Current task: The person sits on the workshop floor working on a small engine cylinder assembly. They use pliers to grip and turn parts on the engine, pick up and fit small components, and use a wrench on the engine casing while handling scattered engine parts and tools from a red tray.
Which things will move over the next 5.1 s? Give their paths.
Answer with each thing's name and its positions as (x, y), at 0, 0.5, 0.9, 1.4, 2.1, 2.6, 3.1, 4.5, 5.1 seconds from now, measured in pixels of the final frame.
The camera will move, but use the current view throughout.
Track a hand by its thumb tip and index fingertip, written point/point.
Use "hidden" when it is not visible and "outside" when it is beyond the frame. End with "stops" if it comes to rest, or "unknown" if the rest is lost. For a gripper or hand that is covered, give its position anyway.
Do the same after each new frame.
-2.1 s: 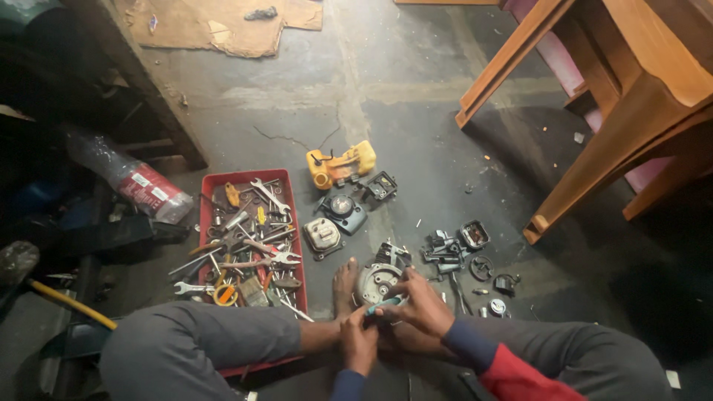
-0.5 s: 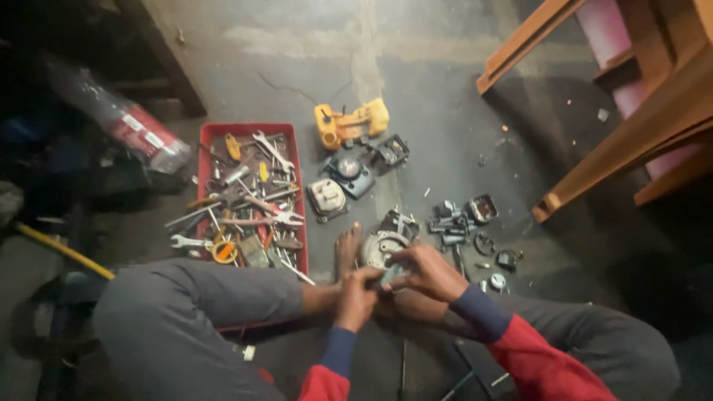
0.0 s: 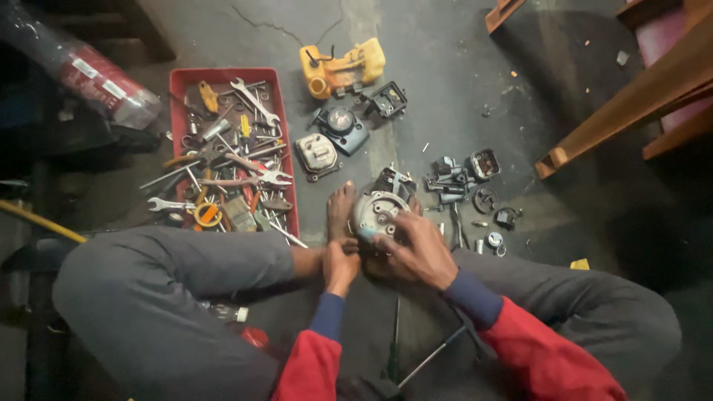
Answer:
teal T-handle wrench: (369, 234) (377, 247) (378, 253) (371, 236) (392, 233) (381, 246) (385, 228) (391, 234) (382, 233)
right hand: (384, 239)/(391, 216) (383, 247)/(380, 220) (380, 257)/(371, 238) (381, 243)/(389, 222) (388, 235)/(388, 203) (376, 265)/(368, 239) (387, 235)/(394, 214) (389, 237)/(389, 212) (383, 236)/(389, 217)

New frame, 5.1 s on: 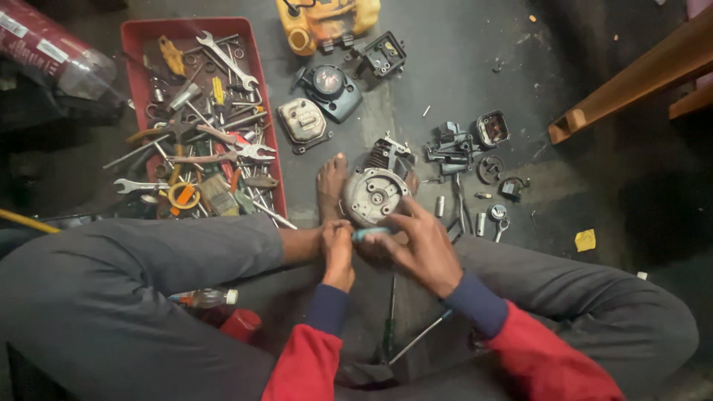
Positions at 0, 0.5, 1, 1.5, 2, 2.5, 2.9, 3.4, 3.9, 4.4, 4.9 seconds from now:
teal T-handle wrench: (371, 234) (378, 233) (375, 241) (372, 228) (365, 222) (371, 235) hidden hidden hidden (472, 218) (457, 210)
left hand: (346, 226)/(346, 221) (345, 229)/(347, 223) (346, 225)/(347, 222) (347, 224)/(349, 219) (348, 225)/(348, 222) (348, 225)/(349, 221) (346, 223)/(349, 220) (358, 211)/(355, 221) (356, 209)/(353, 213) (360, 205)/(357, 209) (364, 204)/(353, 199)
right hand: (373, 236)/(379, 216) (379, 229)/(378, 198) (371, 238)/(363, 228) (374, 236)/(379, 216) (370, 230)/(373, 192) (371, 242)/(361, 220) (359, 253)/(360, 248) (358, 247)/(349, 220) (368, 250)/(356, 220) (478, 229)/(471, 204) (461, 217)/(455, 199)

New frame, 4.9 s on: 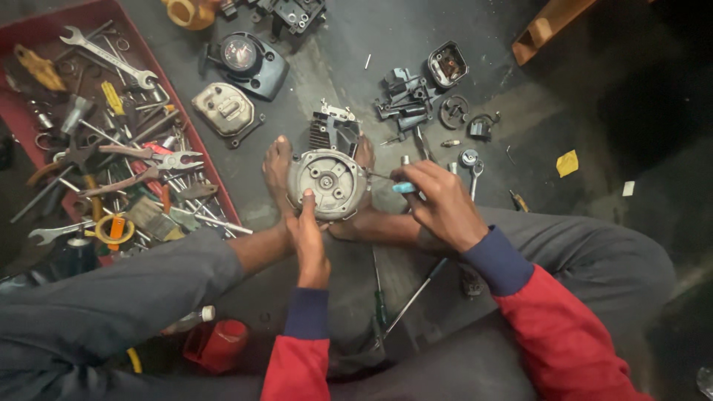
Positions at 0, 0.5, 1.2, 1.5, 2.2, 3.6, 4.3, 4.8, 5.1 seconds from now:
teal T-handle wrench: (401, 186) (401, 187) (395, 190) (385, 172) (389, 177) (398, 164) (392, 141) (402, 149) (387, 146)
small metal engine cylinder assembly: (329, 173) (330, 172) (331, 171) (330, 172) (331, 162) (335, 157) stops
left hand: (309, 193)/(300, 186) (309, 193)/(307, 189) (310, 192)/(307, 188) (310, 192)/(301, 187) (310, 180)/(302, 181) (315, 175)/(307, 172) (317, 170)/(305, 169) stops
right hand: (407, 193)/(396, 174) (406, 193)/(397, 175) (413, 208)/(392, 176) (388, 188)/(377, 160) (383, 180)/(383, 150) (388, 170)/(385, 149) (397, 152)/(397, 128) (402, 149)/(404, 118) (399, 146)/(407, 129)

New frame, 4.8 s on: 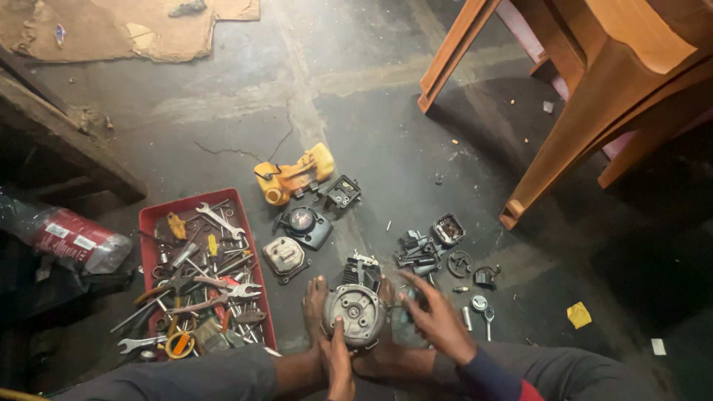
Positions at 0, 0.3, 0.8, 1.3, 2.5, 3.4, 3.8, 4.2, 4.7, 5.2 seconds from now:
right hand: (403, 303)/(404, 280) (399, 301)/(405, 288) (398, 305)/(394, 285) (393, 309)/(396, 288) (400, 299)/(400, 281) (403, 302)/(399, 283) (400, 300)/(399, 271) (403, 294)/(401, 288) (398, 301)/(399, 280) (406, 322)/(391, 282)

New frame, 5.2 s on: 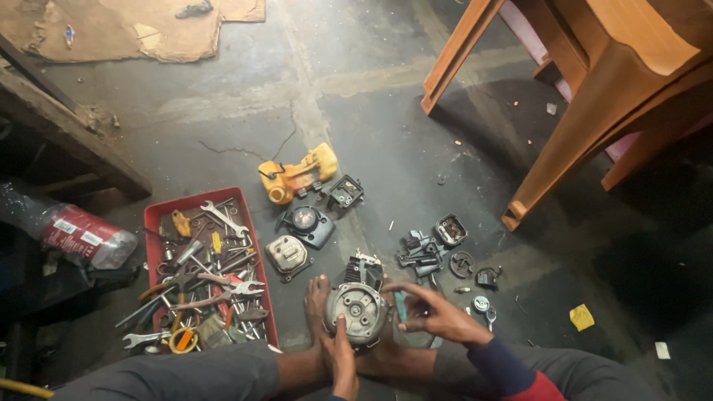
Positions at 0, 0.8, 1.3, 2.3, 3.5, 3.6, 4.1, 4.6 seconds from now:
teal T-handle wrench: (400, 305) (394, 309) hidden hidden (361, 284) (352, 286) (345, 281) (332, 274)
right hand: (401, 330)/(386, 290) (389, 328)/(382, 304) (395, 332)/(376, 337) (372, 304)/(368, 279) (367, 290)/(361, 273) (357, 294)/(352, 277) (352, 290)/(346, 273) (344, 285)/(330, 263)

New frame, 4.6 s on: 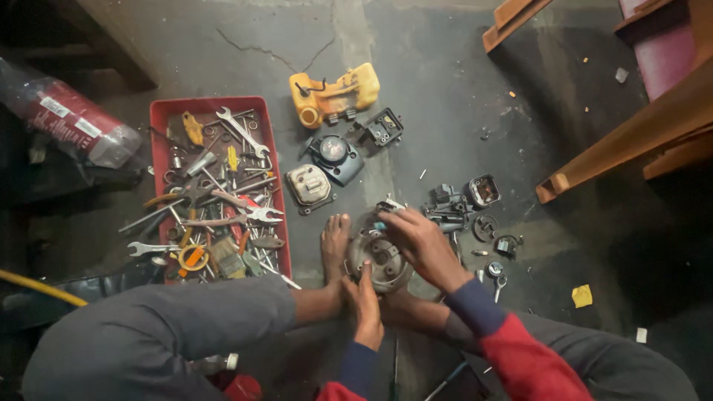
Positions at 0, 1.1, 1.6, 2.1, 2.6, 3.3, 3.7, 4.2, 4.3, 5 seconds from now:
teal T-handle wrench: (381, 226) (369, 229) (379, 209) (370, 232) (374, 214) (376, 228) (372, 225) (379, 206) (383, 214) (386, 206)
left hand: (366, 265)/(347, 269) (368, 263)/(352, 266) (366, 266)/(348, 267) (365, 261)/(348, 257) stops
right hand: (392, 240)/(382, 214) (364, 229)/(375, 213) (375, 221)/(378, 203) (372, 231)/(367, 215) (376, 215)/(382, 200) (368, 231)/(367, 209) (369, 222)/(375, 208) (378, 214)/(380, 199) (376, 222)/(371, 208) (378, 210)/(385, 199)

